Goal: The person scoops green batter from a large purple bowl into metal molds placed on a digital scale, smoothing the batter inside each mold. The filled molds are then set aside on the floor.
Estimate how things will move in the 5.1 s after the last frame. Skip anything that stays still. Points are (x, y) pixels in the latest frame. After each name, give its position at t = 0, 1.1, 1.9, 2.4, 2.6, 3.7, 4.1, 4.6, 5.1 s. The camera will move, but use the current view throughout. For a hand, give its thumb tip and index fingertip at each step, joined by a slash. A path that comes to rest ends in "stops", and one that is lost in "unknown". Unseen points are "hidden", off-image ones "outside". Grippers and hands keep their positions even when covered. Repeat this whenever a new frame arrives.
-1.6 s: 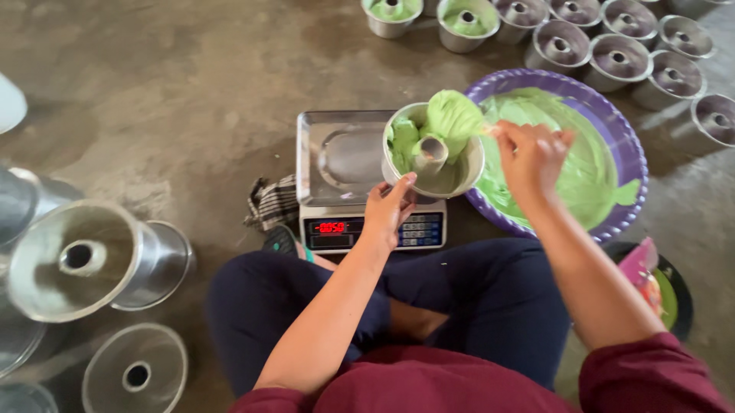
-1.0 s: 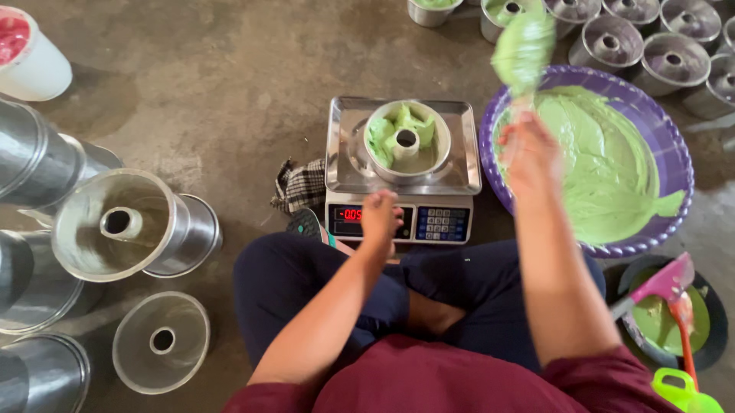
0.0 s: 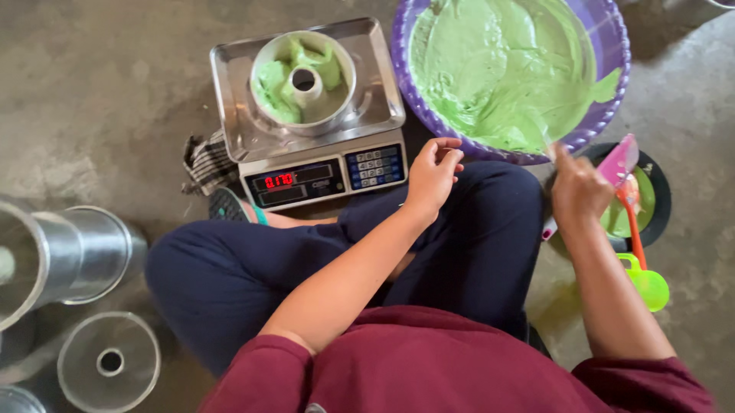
white plastic batter spatula: (540, 131) (294, 74) (453, 58) (541, 119) (535, 131) (348, 55) (308, 88) (298, 92) (276, 37)
metal tube cake mold: (303, 84) (302, 77) (300, 74) (300, 74) (300, 74) (300, 74) (297, 77) (304, 76) (281, 72)
left hand: (458, 154)/(459, 145) (312, 121)/(302, 115) (381, 138)/(379, 128) (454, 141)/(457, 129) (450, 145)/(453, 132) (283, 120)/(279, 112) (300, 106)/(288, 101) (287, 85)/(289, 78) (282, 112)/(272, 118)
right hand: (569, 164)/(557, 148) (321, 83)/(314, 74) (467, 102)/(463, 88) (563, 168)/(556, 149) (564, 167)/(556, 150) (379, 45)/(378, 35) (313, 67)/(317, 65) (303, 69)/(298, 67) (292, 27)/(286, 9)

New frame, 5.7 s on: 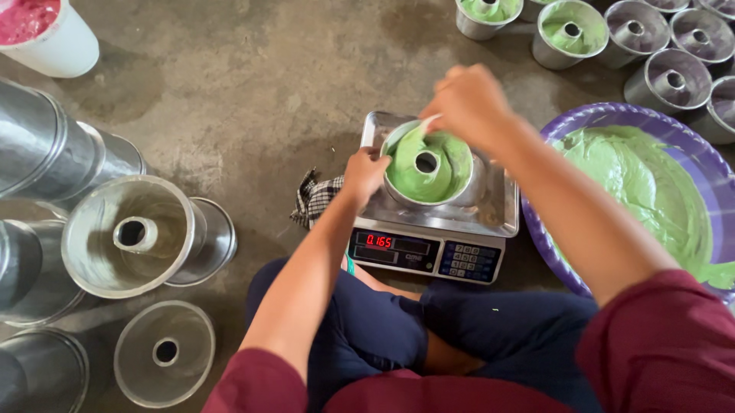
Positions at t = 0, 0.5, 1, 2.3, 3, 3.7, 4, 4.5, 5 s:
white plastic batter spatula: (418, 133) (412, 136) (467, 151) (637, 290) (638, 289) (579, 157) (539, 90) (575, 90) (517, 124)
metal tube cake mold: (427, 164) (423, 162) (432, 159) (439, 157) (439, 157) (447, 153) (422, 81) (529, 52) (529, 52)
left hand: (387, 156)/(379, 150) (383, 156)/(374, 146) (424, 188)/(420, 191) (558, 277)/(561, 272) (529, 269)/(527, 261) (418, 168)/(410, 169) (393, 101)/(393, 99) (497, 103)/(485, 77) (453, 167)/(458, 153)
right hand: (432, 134)/(431, 123) (436, 125)/(437, 120) (486, 153)/(495, 159) (670, 342)/(661, 312) (669, 337)/(657, 310) (562, 190)/(564, 181) (519, 118)/(516, 111) (545, 120)/(545, 112) (500, 156)/(494, 149)

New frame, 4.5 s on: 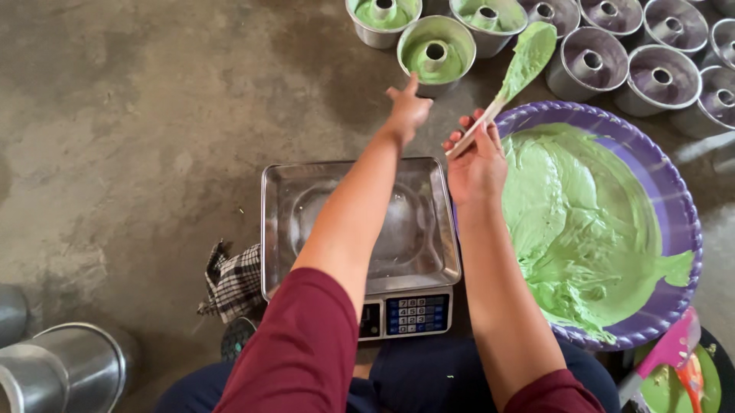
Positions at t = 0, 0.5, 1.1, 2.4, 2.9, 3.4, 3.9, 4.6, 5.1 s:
white plastic batter spatula: (509, 87) (445, 149) (125, 262) (570, 264) (571, 236) (551, 251) (589, 179) (575, 276) (669, 235)
metal tube cake mold: (23, 384) (23, 384) (23, 384) (439, 274) (439, 285) (425, 255) (465, 263) (521, 306) (499, 277)
left hand: (431, 100)/(412, 70) (385, 201)/(389, 181) outside (391, 301)/(404, 269) (376, 295)/(403, 271) (369, 283)/(383, 265) (423, 289)/(417, 268) (479, 322)/(454, 282) (444, 302)/(445, 282)
right hand: (482, 126)/(479, 117) (434, 189)/(425, 180) (163, 295)/(142, 296) (561, 286)/(549, 278) (605, 253)/(582, 240) (587, 259)/(579, 255) (591, 209)/(583, 205) (677, 305)/(660, 301) (685, 261)/(677, 257)

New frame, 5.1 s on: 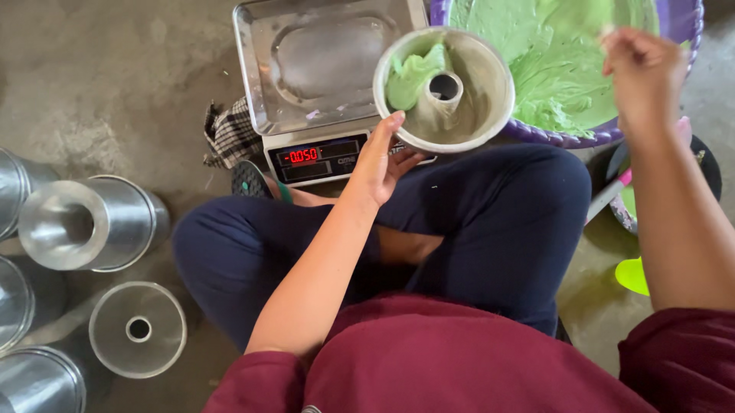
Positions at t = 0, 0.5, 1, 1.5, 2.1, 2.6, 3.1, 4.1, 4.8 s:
white plastic batter spatula: (595, 21) (522, 107) (555, 16) outside (376, 3) outside (583, 115) (511, 48) (348, 43)
metal tube cake mold: (443, 91) (418, 88) (421, 91) (440, 72) (340, 55) stops
left hand: (395, 116)/(404, 116) (368, 118)/(376, 118) (381, 123)/(384, 119) (413, 107)/(408, 108) (324, 83)/(327, 89) (380, 166)/(382, 157) (401, 153)/(405, 144) (358, 147)/(360, 138) (324, 141)/(325, 131)
right hand: (610, 43)/(603, 41) (540, 103)/(545, 103) (564, 30)/(559, 29) (557, 7)/(546, 6) (411, 15)/(412, 7) (553, 14)/outside (621, 135)/(611, 127) (518, 67)/(512, 66) (371, 81)/(361, 78)

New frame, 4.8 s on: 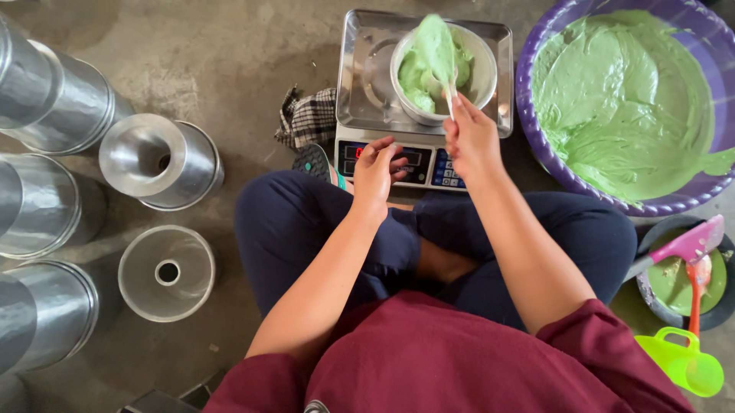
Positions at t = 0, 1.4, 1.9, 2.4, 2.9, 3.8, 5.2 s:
white plastic batter spatula: (441, 63) (629, 174) (450, 85) (414, 79) (417, 43) (399, 35) (438, 22)
metal tube cake mold: (443, 73) (443, 73) (434, 77) (430, 72) (431, 86) (408, 70) (405, 57)
left hand: (390, 148)/(392, 139) (359, 121)/(360, 112) (392, 103)/(389, 94) (403, 101)/(393, 90) (387, 99)/(388, 97) (366, 69)/(358, 69) (375, 81)/(368, 75)
right hand: (453, 103)/(443, 97) (662, 214)/(655, 203) (478, 74)/(476, 76) (422, 69)/(427, 48) (424, 38)/(436, 16) (413, 31)/(411, 13) (473, 33)/(473, 29)

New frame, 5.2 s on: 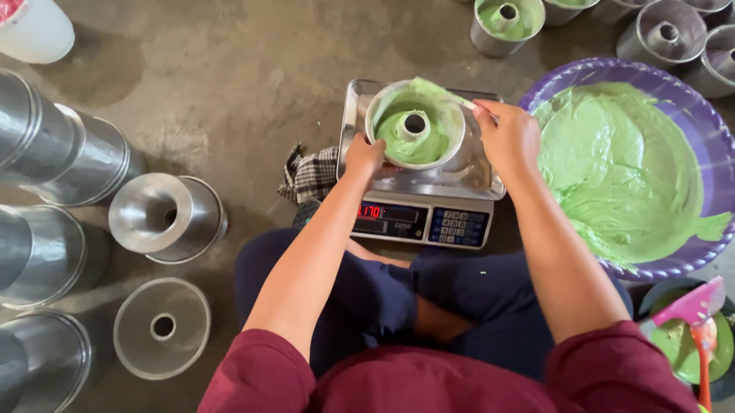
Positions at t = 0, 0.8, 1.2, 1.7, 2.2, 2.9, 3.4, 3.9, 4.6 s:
white plastic batter spatula: (448, 96) (545, 13) (588, 3) (539, 7) (353, 83) (401, 70) (520, 99) (641, 196) (576, 209)
metal tube cake mold: (415, 125) (468, 42) (581, 31) (609, 21) (609, 21) (609, 21) (609, 21) hidden hidden
metal tube cake mold: (162, 216) (162, 216) (162, 216) (162, 216) (162, 216) (348, 99) (437, 136) (524, 155) (502, 150)
left hand: (385, 141)/(379, 134) (446, 49)/(438, 49) (552, 42)/(534, 23) (475, 88)/(477, 81) (289, 159)/(278, 138) (335, 118)/(323, 99) (396, 142)/(396, 152) (476, 168)/(475, 164) (461, 166)/(456, 159)
right hand: (481, 109)/(480, 104) (553, 17)/(530, 21) outside (540, 53)/(519, 52) (378, 128)/(358, 131) (421, 124)/(394, 120) (533, 148)/(510, 153) (677, 216)/(667, 196) (598, 224)/(600, 222)

